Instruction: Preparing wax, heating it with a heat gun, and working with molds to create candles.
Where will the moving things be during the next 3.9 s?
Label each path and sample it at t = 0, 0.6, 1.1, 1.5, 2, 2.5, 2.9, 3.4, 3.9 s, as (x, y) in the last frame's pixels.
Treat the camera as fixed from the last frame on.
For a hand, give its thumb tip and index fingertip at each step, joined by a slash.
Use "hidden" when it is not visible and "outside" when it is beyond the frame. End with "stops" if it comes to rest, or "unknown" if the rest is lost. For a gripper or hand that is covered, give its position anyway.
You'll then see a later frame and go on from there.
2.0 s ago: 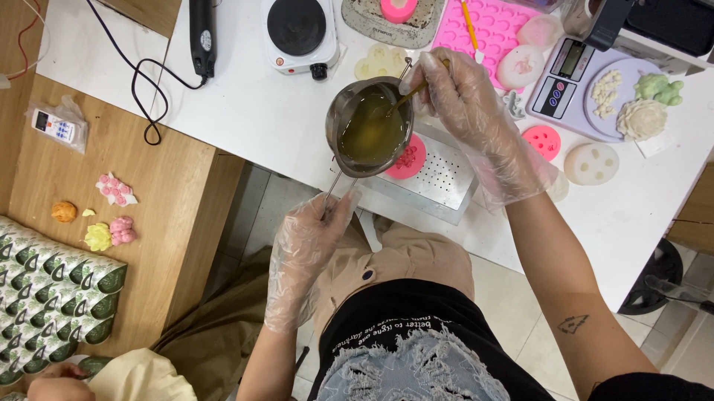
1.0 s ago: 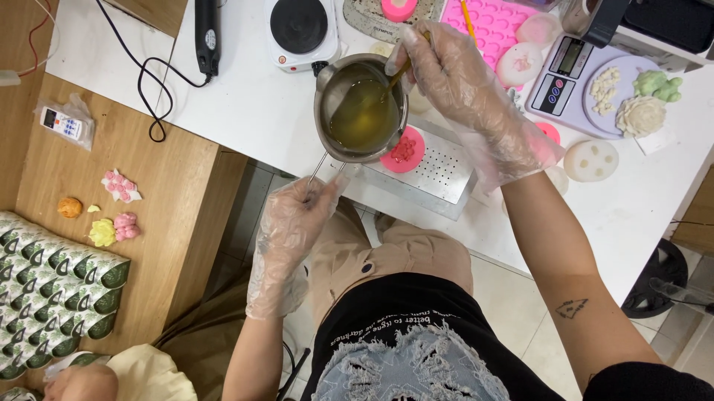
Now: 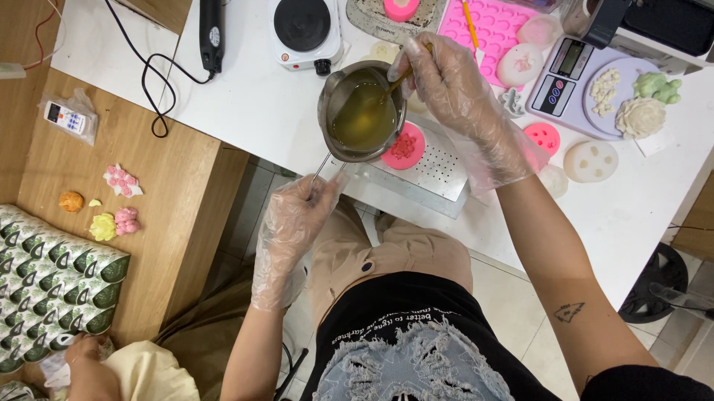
steel melting pot with wire handle: (361, 113) (361, 111) (363, 109) (357, 105) (341, 96) (298, 47) (283, 24) (284, 20) (295, 20)
gold stirring spoon: (399, 81) (399, 80) (400, 81) (398, 80) (373, 73) (320, 26) (300, 6) stops
left hand: (339, 183)/(322, 204) (342, 182)/(320, 204) (344, 180)/(329, 203) (340, 174)/(326, 200) (328, 168)/(316, 198) (295, 116)/(296, 144) (286, 82)/(283, 112) (285, 76)/(282, 99) (295, 90)/(298, 105)
right hand: (413, 43)/(405, 71) (412, 42)/(405, 72) (409, 41)/(405, 71) (404, 42)/(400, 62) (421, 36)/(424, 14) (520, 54)/(513, 53) (516, 100)/(517, 95) (462, 139)/(464, 128) (437, 179)/(442, 176)

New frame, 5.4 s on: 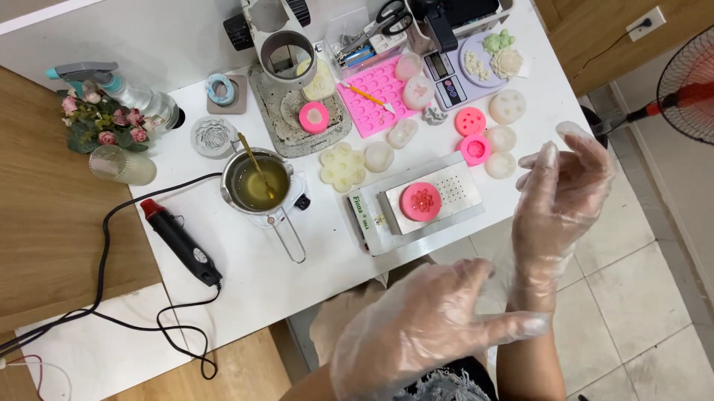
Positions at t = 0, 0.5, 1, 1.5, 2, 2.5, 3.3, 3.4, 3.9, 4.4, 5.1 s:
yellow sculpting tool with white tips: (367, 97) (367, 97) (367, 97) (372, 79) (389, 60) (566, 106) (513, 205) (514, 216) (483, 235) (473, 232) (468, 229)
left hand: (530, 329)/(489, 272) (607, 257)/(610, 244) (601, 202)/(575, 211) (470, 238)/(443, 236) (409, 254)/(398, 241) (436, 235)/(398, 212) (414, 240)/(379, 197) (405, 235)/(375, 203) (359, 213)/(342, 184) (399, 261)/(346, 191) (412, 236)/(378, 178)
right hand: (549, 150)/(571, 138) (639, 81)/(611, 78) (474, 63)/(472, 53) (375, 81)/(383, 74) (400, 71)/(397, 63) (551, 109)/(546, 118) (494, 190)/(498, 193) (492, 198)/(496, 204) (472, 217)/(475, 220) (462, 211)/(464, 219) (454, 207)/(455, 214)

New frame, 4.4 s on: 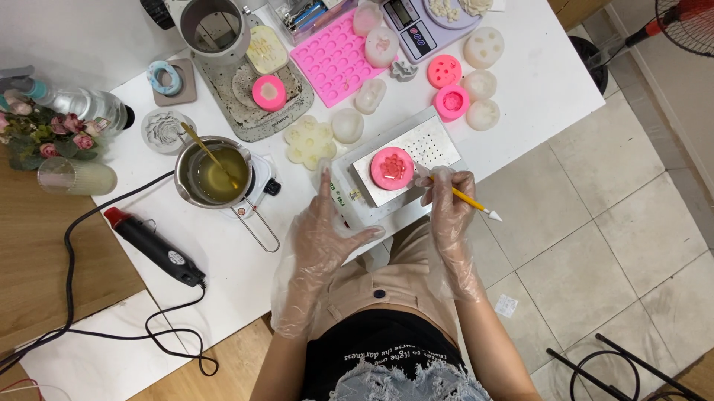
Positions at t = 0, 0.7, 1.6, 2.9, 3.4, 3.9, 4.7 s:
yellow sculpting tool with white tips: (457, 193) (451, 190) (453, 192) (457, 153) (456, 167) (449, 163) (448, 162)
left hand: (381, 234)/(315, 167) (394, 206)/(349, 149) (396, 200)/(363, 150) (392, 196)/(359, 148) (393, 198)/(361, 149) stops
right hand: (443, 172)/(446, 180) (434, 169)/(436, 177) (438, 169)/(440, 179) (443, 144)/(437, 147) (436, 155)/(435, 161) (432, 150)/(429, 155) (431, 151)/(427, 155)

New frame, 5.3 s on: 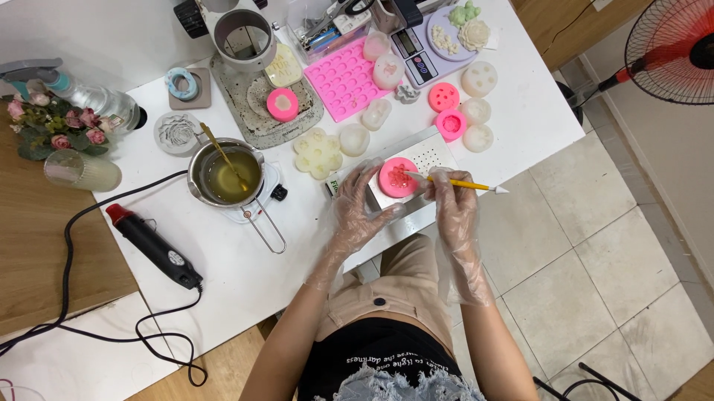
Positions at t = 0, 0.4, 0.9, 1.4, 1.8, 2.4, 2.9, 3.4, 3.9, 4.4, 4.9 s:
yellow sculpting tool with white tips: (456, 183) (471, 180) (442, 174) (327, 163) (291, 166) (300, 163) (309, 162) (294, 182) (288, 191) (302, 187) (309, 166)
left hand: (401, 210)/(376, 164) (401, 211)/(376, 165) (401, 213)/(373, 164) (278, 233)/(241, 232) (269, 217)/(301, 210) (272, 211)/(302, 212) (268, 211)/(298, 213) (272, 212)/(303, 214) (274, 213)/(303, 214) (275, 212)/(302, 212) (268, 211)/(301, 212)
right hand: (440, 174)/(438, 178) (460, 170)/(450, 176) (445, 158)/(436, 171) (310, 160)/(307, 167) (271, 166)/(280, 171) (283, 162)/(288, 166) (289, 163)/(295, 168) (276, 184)/(283, 184) (272, 191)/(275, 186) (283, 187)/(287, 188) (290, 162)/(300, 170)

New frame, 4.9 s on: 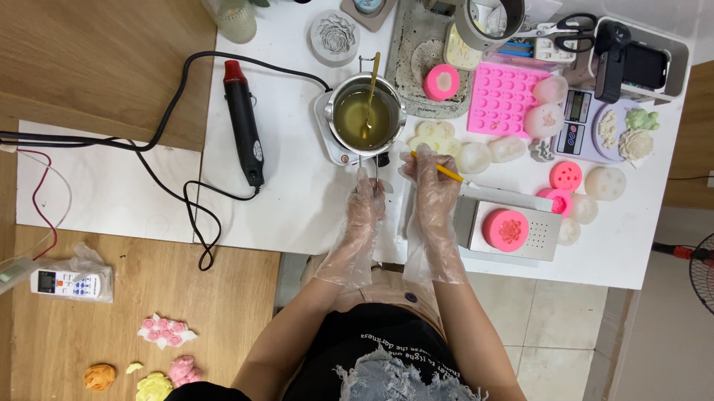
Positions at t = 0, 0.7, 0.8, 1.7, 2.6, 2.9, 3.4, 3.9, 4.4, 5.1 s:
yellow sculpting tool with white tips: (438, 167) (423, 170) (417, 170) (417, 182) (411, 166) (416, 171) (423, 182) (393, 182) (394, 191) (457, 223)
right hand: (426, 151)/(426, 162) (407, 159)/(412, 155) (406, 159)/(411, 153) (409, 173)/(410, 162) (398, 149)/(401, 165) (404, 155)/(407, 172) (409, 163)/(412, 180) (384, 176)/(387, 164) (390, 190)/(389, 175) (444, 206)/(452, 203)

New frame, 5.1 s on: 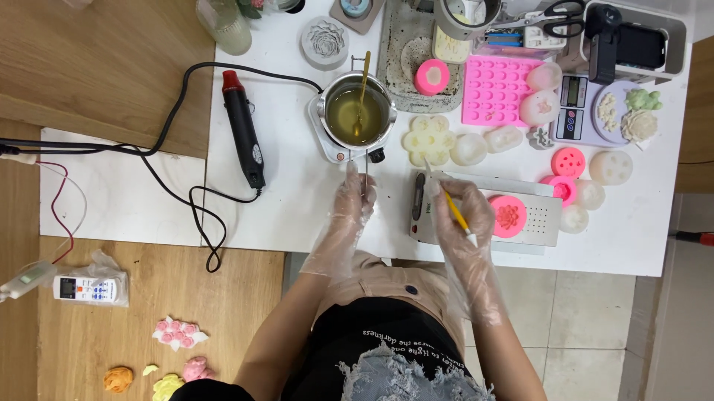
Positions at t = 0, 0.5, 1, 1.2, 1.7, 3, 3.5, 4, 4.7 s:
steel melting pot with wire handle: (357, 111) (363, 111) (360, 115) (358, 114) (367, 123) stops
gold stirring spoon: (363, 91) (370, 91) (367, 96) (365, 95) (373, 105) stops
yellow sculpting tool with white tips: (451, 205) (451, 259) (472, 280) (480, 286) (606, 274) (564, 253) (566, 248) (570, 240) (571, 236)
left hand: (349, 163)/(371, 185) (326, 170)/(359, 187) (333, 170)/(360, 184) (338, 173)/(361, 185) (334, 207)/(322, 201) (495, 250)/(492, 190) (497, 246)/(490, 189) stops
right hand: (436, 188)/(444, 186) (433, 246)/(437, 242) (453, 264)/(456, 260) (460, 271)/(466, 266) (589, 251)/(593, 250) (559, 242)/(553, 248) (561, 237)/(558, 242) (561, 226)/(558, 234) (562, 223)/(561, 229)

